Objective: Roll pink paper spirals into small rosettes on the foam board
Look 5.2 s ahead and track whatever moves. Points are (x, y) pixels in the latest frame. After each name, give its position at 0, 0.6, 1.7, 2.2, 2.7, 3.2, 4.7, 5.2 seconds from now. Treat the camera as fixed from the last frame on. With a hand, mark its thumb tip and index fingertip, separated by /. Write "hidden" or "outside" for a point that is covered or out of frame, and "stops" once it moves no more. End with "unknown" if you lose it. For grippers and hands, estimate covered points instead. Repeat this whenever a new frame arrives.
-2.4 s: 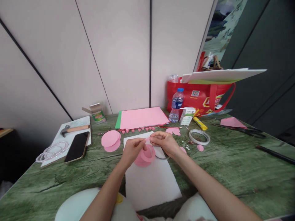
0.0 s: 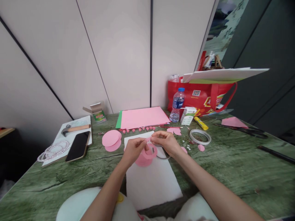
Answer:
left hand: (148, 141)/(149, 148) (146, 140)/(148, 147) (145, 140)/(148, 148) (146, 140)/(148, 148) (146, 140)/(147, 148) (149, 144)/(149, 150) (153, 159)/(166, 157) unknown

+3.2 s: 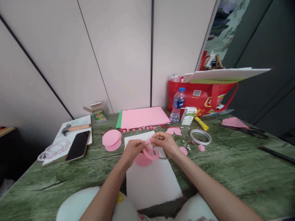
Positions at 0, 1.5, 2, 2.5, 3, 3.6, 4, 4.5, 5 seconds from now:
pink paper spiral rosette: (150, 149) (151, 144) (150, 144) (150, 144) (148, 142) stops
left hand: (149, 144)/(150, 150) (154, 159)/(167, 157) unknown

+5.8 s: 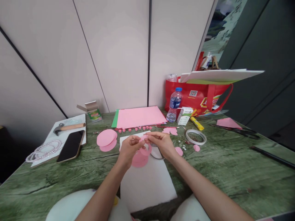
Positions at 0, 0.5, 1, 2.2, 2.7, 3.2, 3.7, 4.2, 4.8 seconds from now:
left hand: (146, 142)/(141, 141) (146, 142)/(144, 140) (144, 141)/(145, 144) stops

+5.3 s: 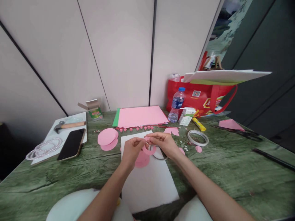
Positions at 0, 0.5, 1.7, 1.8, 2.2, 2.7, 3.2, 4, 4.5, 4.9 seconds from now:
pink paper spiral rosette: (148, 145) (148, 143) (149, 145) (149, 143) (148, 145) (148, 144) (147, 142) (148, 142) (144, 140) (148, 140)
left hand: (148, 140)/(148, 144) (148, 140)/(148, 143) (149, 140)/(150, 143) (148, 140)/(149, 143) (149, 141)/(150, 145) (148, 141)/(150, 146) (148, 140)/(147, 148) (148, 140)/(148, 146) (144, 136)/(144, 139) (148, 140)/(149, 139)
right hand: (151, 139)/(148, 136) (151, 139)/(148, 136) (151, 139)/(150, 136) (152, 138)/(149, 136) (150, 140)/(150, 138) (151, 141)/(150, 138) (151, 139)/(147, 137) (145, 148)/(151, 143) (147, 143)/(145, 143) (150, 139)/(147, 139)

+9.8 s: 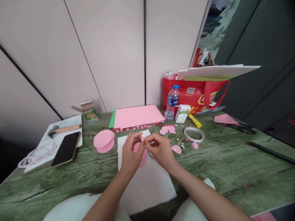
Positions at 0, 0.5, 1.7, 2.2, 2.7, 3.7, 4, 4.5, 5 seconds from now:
pink paper spiral rosette: (143, 139) (141, 140) (141, 140) (142, 140) (143, 141) (140, 139) (140, 138) (125, 132) (120, 131)
thin white tape roll: (153, 152) (153, 152) (153, 152) (153, 152) (153, 152) (145, 146) (143, 146) (134, 145) (130, 143)
small black-handled scissors: hidden hidden (169, 143) (169, 143) (169, 143) (169, 143) (164, 144) (159, 145) (150, 139)
left hand: (144, 142)/(143, 134) (143, 142)/(142, 133) (142, 142)/(142, 133) (143, 142)/(144, 137) (144, 142)/(145, 138) (141, 140)/(143, 135) (141, 139)/(142, 134) (127, 133)/(124, 128) (122, 133)/(118, 127)
right hand: (145, 142)/(144, 144) (144, 143)/(144, 145) (143, 143)/(144, 145) (145, 143)/(145, 144) (146, 142)/(145, 143) (151, 144)/(148, 143) (146, 147)/(143, 142) (167, 147)/(161, 143) (153, 144)/(147, 133)

